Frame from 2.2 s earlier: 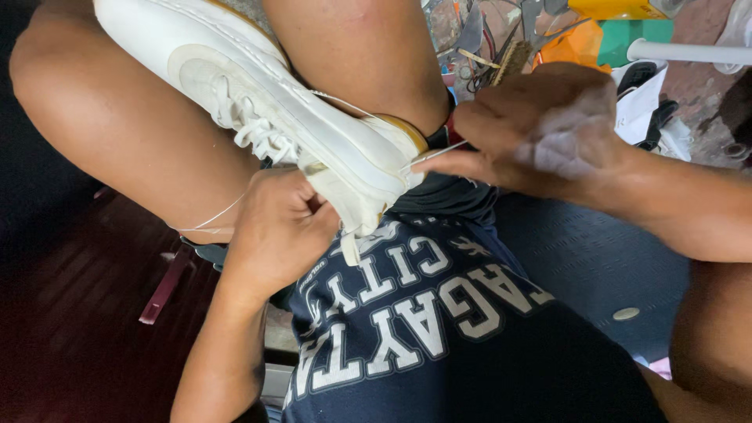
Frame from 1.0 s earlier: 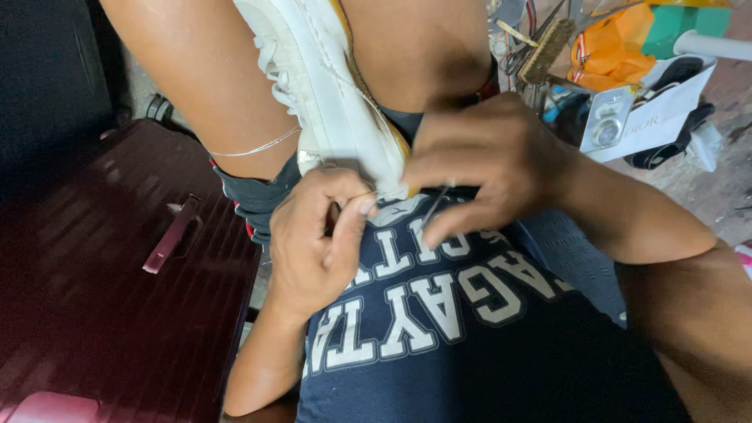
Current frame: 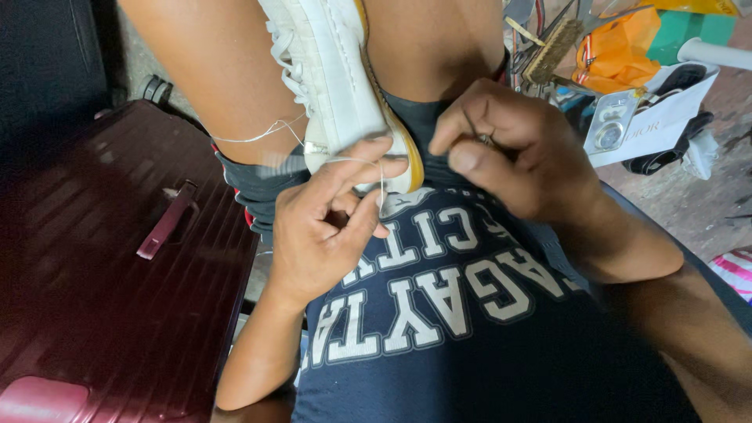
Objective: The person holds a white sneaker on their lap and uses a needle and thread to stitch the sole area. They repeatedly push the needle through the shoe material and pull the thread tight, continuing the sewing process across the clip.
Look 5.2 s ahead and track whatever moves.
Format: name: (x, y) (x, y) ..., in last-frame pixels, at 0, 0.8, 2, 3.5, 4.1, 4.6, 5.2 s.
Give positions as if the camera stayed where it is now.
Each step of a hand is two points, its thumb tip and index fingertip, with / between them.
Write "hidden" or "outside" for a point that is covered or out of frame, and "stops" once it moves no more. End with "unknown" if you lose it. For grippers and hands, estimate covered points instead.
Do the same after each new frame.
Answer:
white sneaker: (333, 80) (341, 77) (334, 77) (362, 98) (368, 94) (359, 99) (339, 98)
wooden-handled stitching awl: (483, 137) (453, 126) hidden (482, 166) (490, 160) (487, 159) (472, 160)
white thread: (378, 176) (388, 196) (389, 182) (465, 158) (464, 154) (369, 187) (269, 160)
left hand: (378, 192)/(380, 141) (410, 207)/(355, 141) (412, 204)/(338, 120) (300, 165)/(299, 162) (304, 186)/(298, 211) (352, 186)/(333, 194) (139, 140)/(116, 146)
right hand: (444, 151)/(436, 146) (394, 153)/(400, 136) (446, 186)/(426, 156) (428, 203)/(445, 138) (435, 193)/(457, 130) (430, 195)/(449, 135) (427, 209)/(440, 137)

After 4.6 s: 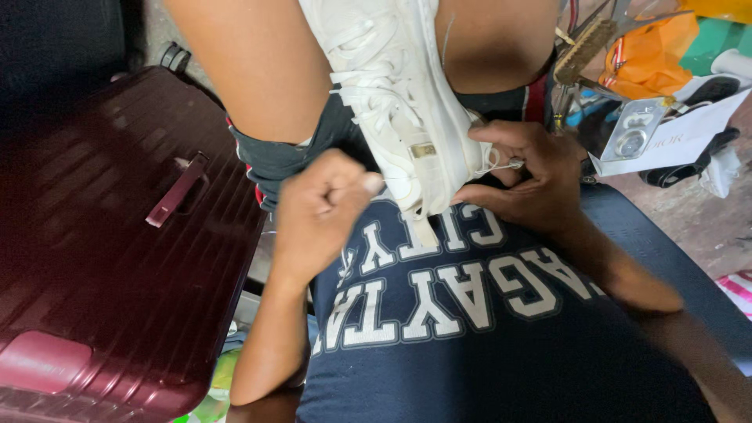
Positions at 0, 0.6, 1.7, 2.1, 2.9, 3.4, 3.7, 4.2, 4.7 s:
white sneaker: (390, 88) (372, 85) (380, 81) (373, 83) (380, 83) (373, 74) (385, 81) (388, 79) (393, 76)
wooden-handled stitching awl: (515, 163) (500, 163) (504, 184) (510, 178) (511, 169) (472, 139) (485, 107) (482, 148) (479, 180)
white thread: (392, 180) (294, 142) (310, 135) (295, 133) (289, 134) (289, 133) (299, 132) (317, 128) (330, 125)
left hand: (375, 177)/(355, 184) (165, 107)/(141, 111) (361, 161)/(350, 169) (369, 184)/(372, 174) (403, 196)/(385, 191) (402, 197)/(394, 196) (410, 192)/(395, 185) (433, 193)/(426, 172) (435, 192)/(433, 173)
right hand: (451, 195)/(479, 135) (447, 208)/(471, 136) (487, 188)/(491, 180) (503, 183)/(513, 183) (470, 173)/(483, 189) (433, 127)/(456, 148) (456, 101)/(470, 135) (545, 139)/(522, 121) (501, 186)/(484, 172)

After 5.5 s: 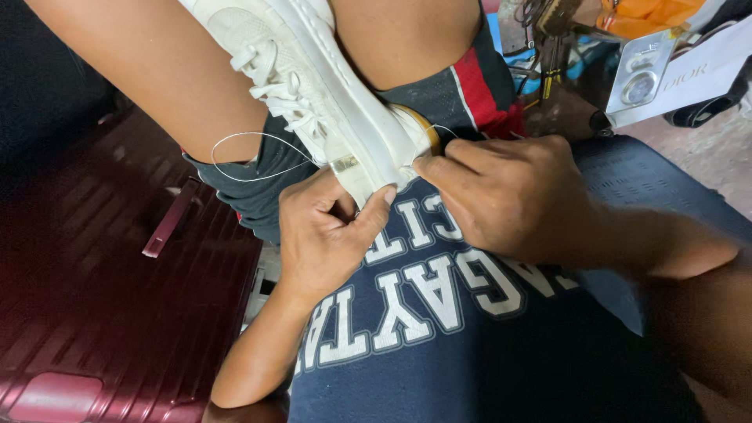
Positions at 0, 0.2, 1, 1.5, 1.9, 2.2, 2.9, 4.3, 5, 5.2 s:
white sneaker: (315, 88) (317, 87) (334, 96) (319, 94) (316, 93) (314, 92) (305, 98) (291, 84) (294, 87) (307, 86)
wooden-handled stitching awl: (411, 168) (421, 167) (462, 164) (449, 174) (417, 177) (416, 172) (464, 151) (414, 190) (436, 183) (476, 164)
white thread: (250, 155) (249, 156) (247, 164) (241, 161) (244, 164) (240, 161) (240, 165) (247, 160) (236, 162) (237, 160)
left hand: (387, 191)/(382, 175) (388, 190)/(366, 199) (335, 226)/(298, 170) (320, 188)/(337, 182) (350, 195)/(358, 184) (350, 189)/(356, 180) (351, 192)/(357, 182) (386, 200)/(410, 151) (422, 240)/(383, 121) (401, 207)/(352, 112)
right hand: (439, 186)/(426, 161) (418, 176)/(422, 167) (429, 169)/(437, 160) (425, 177)/(431, 172) (414, 186)/(428, 176) (424, 178)/(426, 168) (438, 182)/(501, 158) (447, 217)/(456, 211) (424, 230)/(435, 211) (435, 213)/(449, 197)

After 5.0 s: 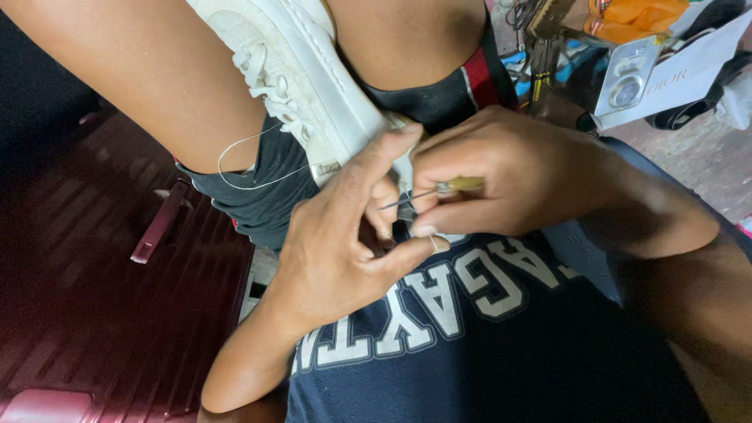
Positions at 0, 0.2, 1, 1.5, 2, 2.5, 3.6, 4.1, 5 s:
white sneaker: (311, 88) (324, 87) (324, 85) (326, 102) (342, 94) (344, 99) (343, 96) (337, 110) (329, 98)
wooden-handled stitching awl: (449, 188) (489, 170) (534, 29) (493, 186) (458, 163) (457, 159) (458, 156) (452, 169) (469, 166)
white thread: (249, 162) (249, 160) (249, 160) (245, 151) (283, 159) (289, 162) (286, 199) (224, 183) (240, 166)
left hand: (433, 244)/(402, 125) (414, 211)/(369, 115) (447, 236)/(358, 99) (315, 211)/(290, 167) (299, 209)/(265, 245) (348, 196)/(316, 220) (258, 192)/(239, 242) (118, 197)/(89, 195) (329, 192)/(293, 222)
right hand: (437, 235)/(447, 215) (447, 217)/(460, 202) (551, 82)/(538, 65) (479, 194)/(455, 160) (413, 202)/(425, 135) (406, 199)/(417, 136) (404, 198)/(415, 136) (398, 202)/(404, 142) (451, 183)/(431, 112)

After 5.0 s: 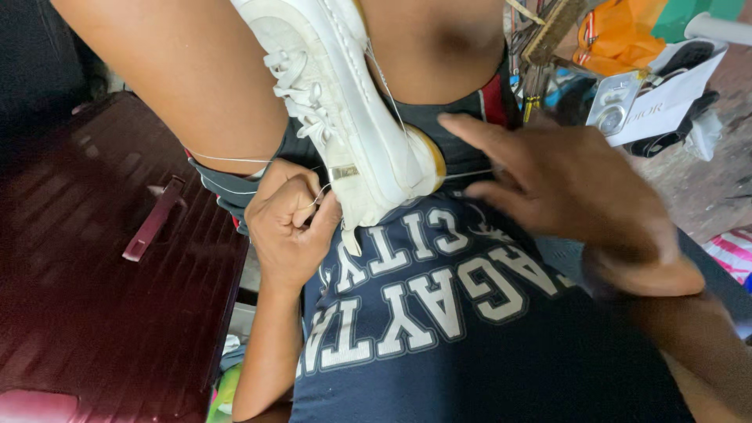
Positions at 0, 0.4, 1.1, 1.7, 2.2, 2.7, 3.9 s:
white sneaker: (341, 100) (339, 100) (326, 111) (323, 114) (327, 107) (321, 109) (318, 101)
wooden-handled stitching awl: (476, 174) (417, 159) (433, 176) (446, 189) (446, 184) (439, 163) (410, 130)
white thread: (247, 162) (248, 161) (251, 167) (218, 157) (238, 155) (226, 172) (254, 158)
left hand: (335, 194)/(297, 222) (322, 194)/(294, 232) (335, 212)/(324, 179) (326, 216)/(305, 200) (333, 213)/(289, 239) (314, 202)/(318, 195) (370, 208)/(372, 193)
right hand: (457, 191)/(441, 119) (429, 131)/(418, 109) (413, 181)/(399, 169) (450, 209)/(447, 196) (425, 207)/(445, 213) (417, 182)/(434, 194) (374, 125)/(402, 149)

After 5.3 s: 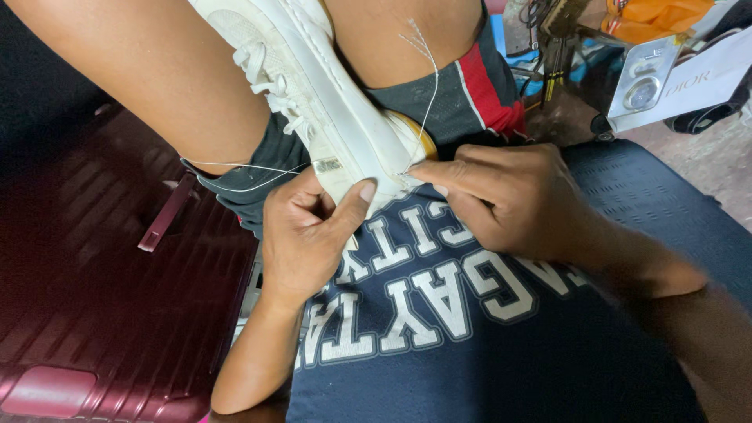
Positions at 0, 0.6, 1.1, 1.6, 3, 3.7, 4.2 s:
white sneaker: (315, 94) (320, 92) (320, 97) (323, 98) (307, 100) (298, 99) (282, 85)
wooden-handled stitching awl: (409, 174) (387, 168) (420, 162) (451, 156) hidden (495, 132) (447, 171)
white thread: (256, 172) (251, 168) (254, 178) (238, 187) (402, 88) (428, 160) (414, 183)
left hand: (368, 187)/(370, 177) (372, 179)/(371, 170) (244, 208)/(258, 214) (327, 215)/(301, 188) (339, 195)/(335, 194) (308, 193)/(308, 174) (398, 178)/(390, 168)
right hand: (454, 185)/(421, 167) (414, 176)/(404, 161) (404, 171)/(415, 168) (423, 167)/(427, 153) (427, 170)/(428, 162) (448, 159)/(515, 143) (434, 202)/(474, 161)

